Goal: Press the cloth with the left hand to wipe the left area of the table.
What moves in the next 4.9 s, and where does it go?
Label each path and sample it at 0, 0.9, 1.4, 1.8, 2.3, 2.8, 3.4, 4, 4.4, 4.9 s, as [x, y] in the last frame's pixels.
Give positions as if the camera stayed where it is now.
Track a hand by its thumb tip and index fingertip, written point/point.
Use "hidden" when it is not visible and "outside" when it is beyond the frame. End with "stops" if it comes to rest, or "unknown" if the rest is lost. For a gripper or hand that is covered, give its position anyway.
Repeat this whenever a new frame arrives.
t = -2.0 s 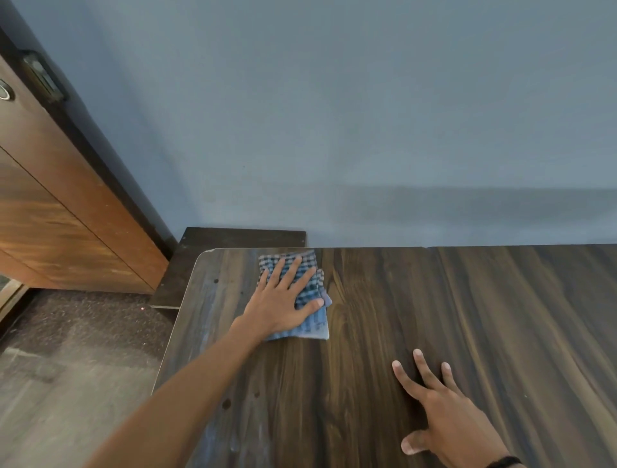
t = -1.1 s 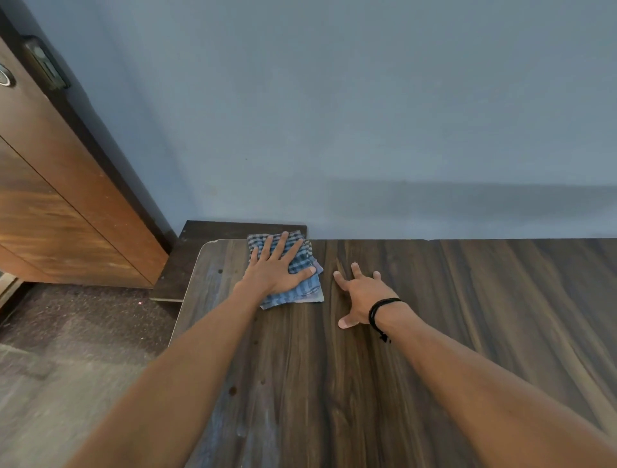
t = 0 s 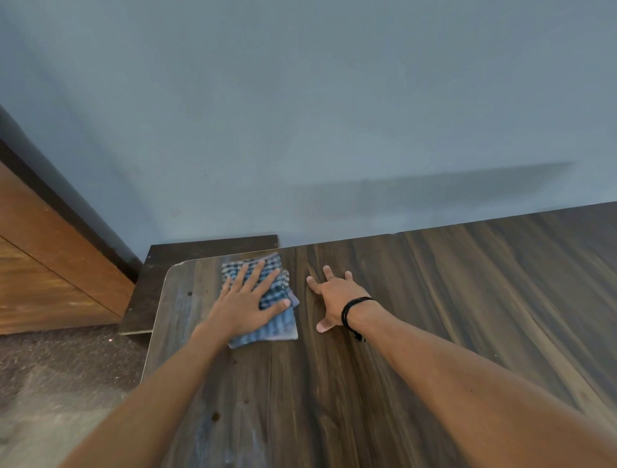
blue checkered cloth: [259, 299] [257, 320] [265, 423] [261, 393] [253, 436] outside [260, 465] outside outside outside
left hand: [286, 301]/[274, 265] [281, 321]/[270, 283] [300, 431]/[287, 370] [293, 398]/[278, 346] [288, 441]/[272, 379] outside outside/[279, 405] outside outside outside
right hand: [322, 328]/[310, 275] [323, 327]/[310, 274] [321, 326]/[310, 274] [322, 376]/[314, 312] [321, 375]/[313, 312] [317, 384]/[314, 328] [322, 409]/[316, 347] [319, 410]/[315, 348] [319, 406]/[316, 352] [324, 426]/[321, 373]

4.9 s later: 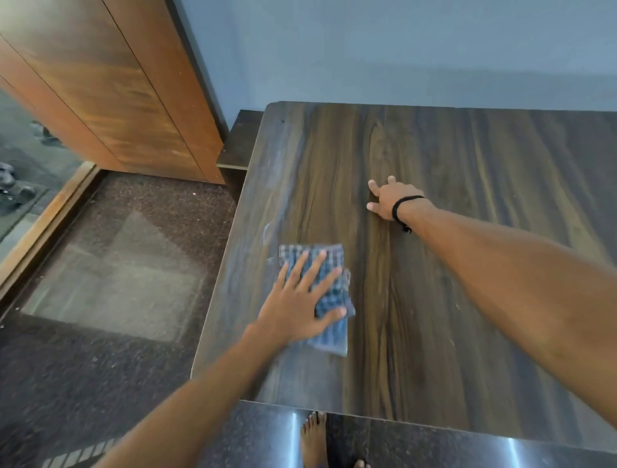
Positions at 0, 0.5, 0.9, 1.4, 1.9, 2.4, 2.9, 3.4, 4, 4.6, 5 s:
blue checkered cloth: [315, 297] [310, 356] [314, 376] [319, 389] [323, 378] [304, 337] [304, 273] [310, 202] [305, 157] [308, 129] [311, 123]
left hand: [342, 307]/[336, 264] [342, 367]/[334, 315] [346, 390]/[337, 334] [347, 418]/[344, 358] [349, 386]/[348, 339] [328, 337]/[326, 295] [328, 273]/[326, 238] [331, 198]/[329, 172] [327, 153]/[322, 134] [329, 124]/[324, 107] [332, 114]/[327, 99]
right hand: [368, 204]/[372, 179] [368, 262]/[375, 215] [365, 294]/[372, 237] [364, 292]/[372, 236] [366, 294]/[372, 238] [366, 290]/[372, 235] [367, 289]/[372, 232] [362, 284]/[372, 231] [344, 200]/[349, 153] [343, 174]/[346, 137] [344, 173]/[345, 137]

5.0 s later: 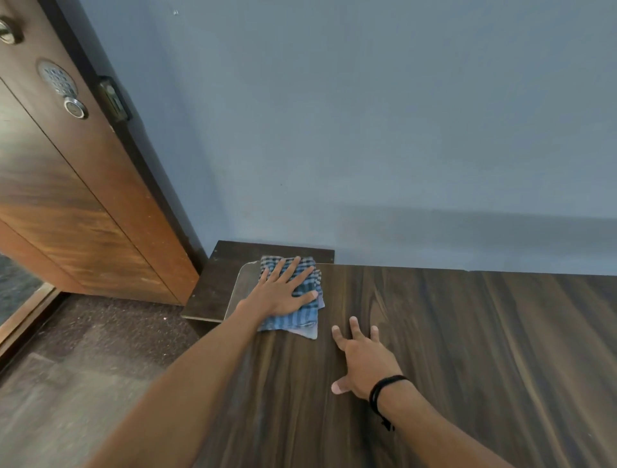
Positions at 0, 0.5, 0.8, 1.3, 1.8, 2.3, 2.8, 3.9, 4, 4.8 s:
blue checkered cloth: [291, 296] [284, 299] [283, 289] [286, 296] [290, 326] [271, 331] [268, 356] outside outside outside
left hand: [317, 290]/[310, 263] [310, 298]/[302, 268] [308, 281]/[298, 255] [313, 289]/[301, 261] [319, 324]/[308, 287] [298, 332]/[288, 291] [298, 356]/[291, 312] outside/[293, 459] outside outside
right hand: [336, 385]/[334, 320] [335, 385]/[334, 321] [336, 381]/[334, 319] [337, 384]/[335, 321] [336, 388]/[332, 321] [338, 385]/[335, 320] [338, 386]/[334, 321] [329, 460]/[324, 376] [330, 458]/[325, 375] outside/[324, 428]

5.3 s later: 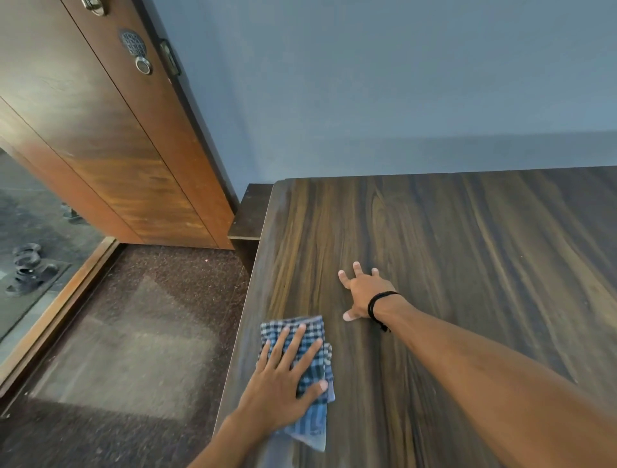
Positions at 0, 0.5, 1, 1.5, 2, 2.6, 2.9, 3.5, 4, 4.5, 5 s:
blue checkered cloth: [297, 379] [295, 412] [288, 455] [293, 457] [307, 461] [298, 458] outside [252, 466] [262, 369] [268, 335] [258, 411]
left hand: [325, 379]/[318, 336] [320, 409]/[313, 361] [316, 457]/[308, 400] [326, 456]/[314, 401] [337, 460]/[323, 404] [323, 465]/[311, 408] outside/[295, 415] outside/[274, 432] [286, 364]/[280, 325] [292, 329]/[283, 297] [285, 408]/[283, 364]
right hand: [348, 317]/[342, 270] [345, 315]/[343, 274] [343, 340]/[345, 288] [343, 340]/[345, 287] [345, 343]/[344, 291] [345, 341]/[344, 289] [346, 343]/[344, 291] [347, 340]/[343, 290] [348, 342]/[345, 291] [348, 340]/[336, 296] [319, 352]/[305, 294]

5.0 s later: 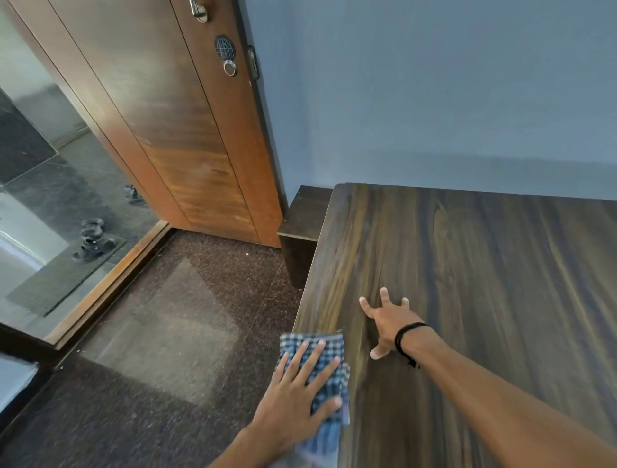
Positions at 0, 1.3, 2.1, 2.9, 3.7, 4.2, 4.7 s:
blue checkered cloth: [313, 399] [331, 281] [332, 266] [339, 242] [344, 216] [349, 201] [356, 197]
left hand: [341, 400]/[339, 358] [349, 278]/[334, 266] [350, 269]/[346, 241] [361, 242]/[357, 221] [364, 214]/[350, 198] [367, 194]/[355, 183] [374, 189]/[363, 175]
right hand: [374, 353]/[362, 294] [389, 301]/[390, 249] [393, 302]/[389, 253] [381, 265]/[385, 222] stops

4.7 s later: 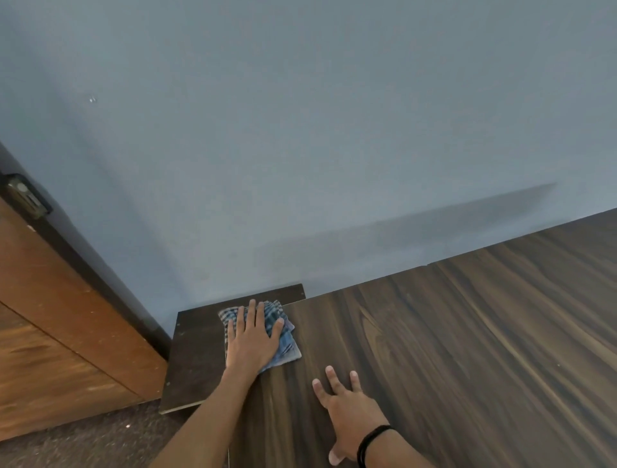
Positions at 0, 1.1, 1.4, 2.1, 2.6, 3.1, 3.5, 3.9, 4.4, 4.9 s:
blue checkered cloth: [260, 337] [263, 340] [254, 376] [279, 460] [277, 415] [276, 352] outside outside outside outside
left hand: [280, 319]/[258, 299] [281, 324]/[265, 303] [269, 363]/[244, 341] [307, 446]/[280, 399] [298, 399]/[278, 366] [293, 343]/[280, 318] outside outside outside outside
right hand: [339, 451]/[316, 376] [338, 458]/[314, 379] [338, 462]/[315, 380] [337, 460]/[317, 384] [334, 452]/[319, 387] [334, 456]/[317, 391] outside/[330, 410] outside/[347, 458] outside outside

